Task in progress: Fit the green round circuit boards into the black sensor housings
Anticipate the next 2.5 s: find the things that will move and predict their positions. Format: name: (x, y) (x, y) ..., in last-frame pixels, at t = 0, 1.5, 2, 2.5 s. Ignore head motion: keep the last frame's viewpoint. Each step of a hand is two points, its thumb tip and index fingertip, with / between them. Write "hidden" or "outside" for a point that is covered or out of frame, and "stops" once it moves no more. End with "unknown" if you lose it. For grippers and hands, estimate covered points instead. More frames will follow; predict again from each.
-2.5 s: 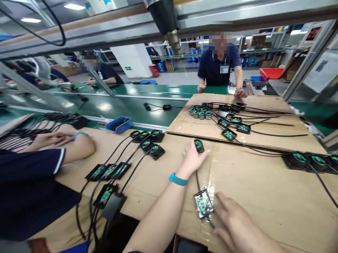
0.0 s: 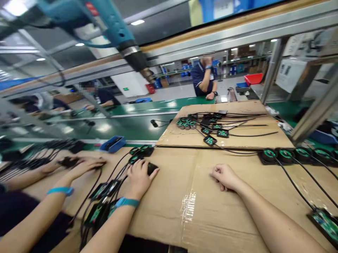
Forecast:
assembled black sensor with cable and control box: (149, 169) (140, 163) stops
left hand: (157, 167)/(151, 161) (171, 145)/(166, 142) (161, 148)/(153, 144) (161, 151)/(150, 145)
right hand: (211, 173)/(215, 176) (211, 170)/(215, 175) (207, 166)/(213, 171) (208, 169)/(211, 172)

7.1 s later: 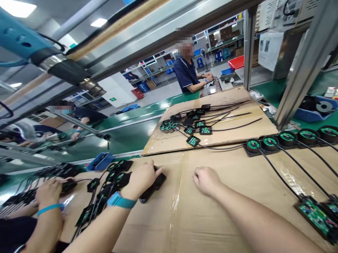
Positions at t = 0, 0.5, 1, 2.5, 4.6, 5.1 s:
black sensor housing: (157, 179) hidden hidden (180, 169) (198, 175) (219, 172)
black sensor housing: (150, 188) (152, 182) (153, 176) stops
black sensor housing: (145, 196) (151, 187) stops
green round circuit board with cable and control box: hidden (170, 127) (162, 142) (201, 191) (198, 173) (219, 170)
left hand: (162, 167)/(153, 166) (172, 129)/(167, 129) (167, 147)/(160, 143) (182, 168)/(178, 163) (203, 180)/(203, 167) (219, 174)/(220, 162)
right hand: (195, 176)/(196, 179) (195, 174)/(196, 178) (191, 175)/(194, 176) (199, 198)/(200, 189) (197, 183)/(197, 170) (218, 177)/(218, 167)

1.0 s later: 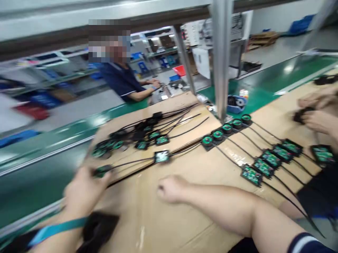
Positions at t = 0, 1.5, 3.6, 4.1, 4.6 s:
black sensor housing: hidden (139, 194) (163, 190) (184, 176) (170, 185)
green round circuit board with cable and control box: (102, 171) (170, 205) (163, 187) (184, 173) (171, 184)
left hand: (112, 174)/(100, 173) (142, 191)/(135, 188) (171, 191)/(168, 178) (186, 177)/(184, 165) (178, 192)/(167, 169)
right hand: (157, 193)/(161, 193) (169, 213)/(169, 203) (163, 198)/(161, 185) (184, 181)/(182, 172) (163, 198)/(174, 186)

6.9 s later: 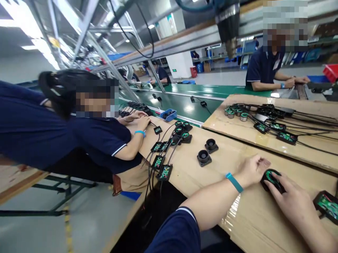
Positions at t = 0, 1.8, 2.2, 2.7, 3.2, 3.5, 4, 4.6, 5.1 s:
black sensor housing: (273, 181) hidden (333, 173) outside stops
black sensor housing: (211, 145) (211, 145) (211, 145) (211, 145) (204, 142) (218, 142) (232, 144) (247, 153) (248, 154)
green round circuit board with cable and control box: (274, 179) outside outside outside stops
green round circuit board with cable and control box: hidden hidden hidden (236, 106) (236, 106) (236, 106) (238, 109) (258, 174) (258, 176)
right hand: (269, 181)/(272, 172) outside outside outside unknown

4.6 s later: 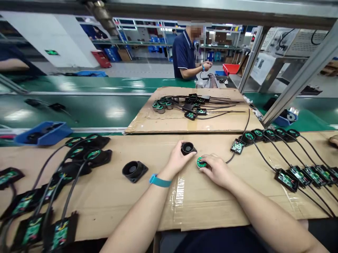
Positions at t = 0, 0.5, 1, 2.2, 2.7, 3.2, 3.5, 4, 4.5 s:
black sensor housing: (187, 148) (190, 149) (193, 150) (203, 159) (205, 159) (203, 158) (201, 157) (188, 150) (196, 147)
green round circuit board with cable and control box: (201, 162) (202, 164) (204, 164) (201, 159) (209, 157) (203, 157) (200, 157) (185, 147) (195, 145)
left hand: (194, 152)/(187, 143) (195, 155)/(186, 142) (195, 156)/(194, 144) (204, 164)/(203, 152) (198, 157)/(196, 143) (191, 152)/(194, 145) (190, 158)/(196, 147) (192, 152)/(187, 144) (202, 150)/(195, 139)
right hand: (201, 169)/(199, 164) (202, 170)/(200, 161) (204, 169)/(202, 160) (201, 165)/(203, 152) (207, 164)/(205, 155) unknown

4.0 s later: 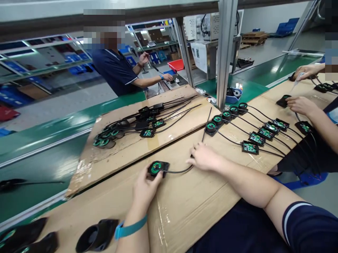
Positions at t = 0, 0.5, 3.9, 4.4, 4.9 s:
black sensor housing: (157, 169) (168, 161) (203, 133) stops
black sensor housing: (97, 236) hidden hidden hidden (155, 167)
green round circuit board with cable and control box: (156, 167) (165, 159) (202, 131) stops
left hand: (162, 170)/(154, 163) (171, 162)/(161, 154) unknown
right hand: (185, 163)/(193, 154) (225, 206)/(211, 192) unknown

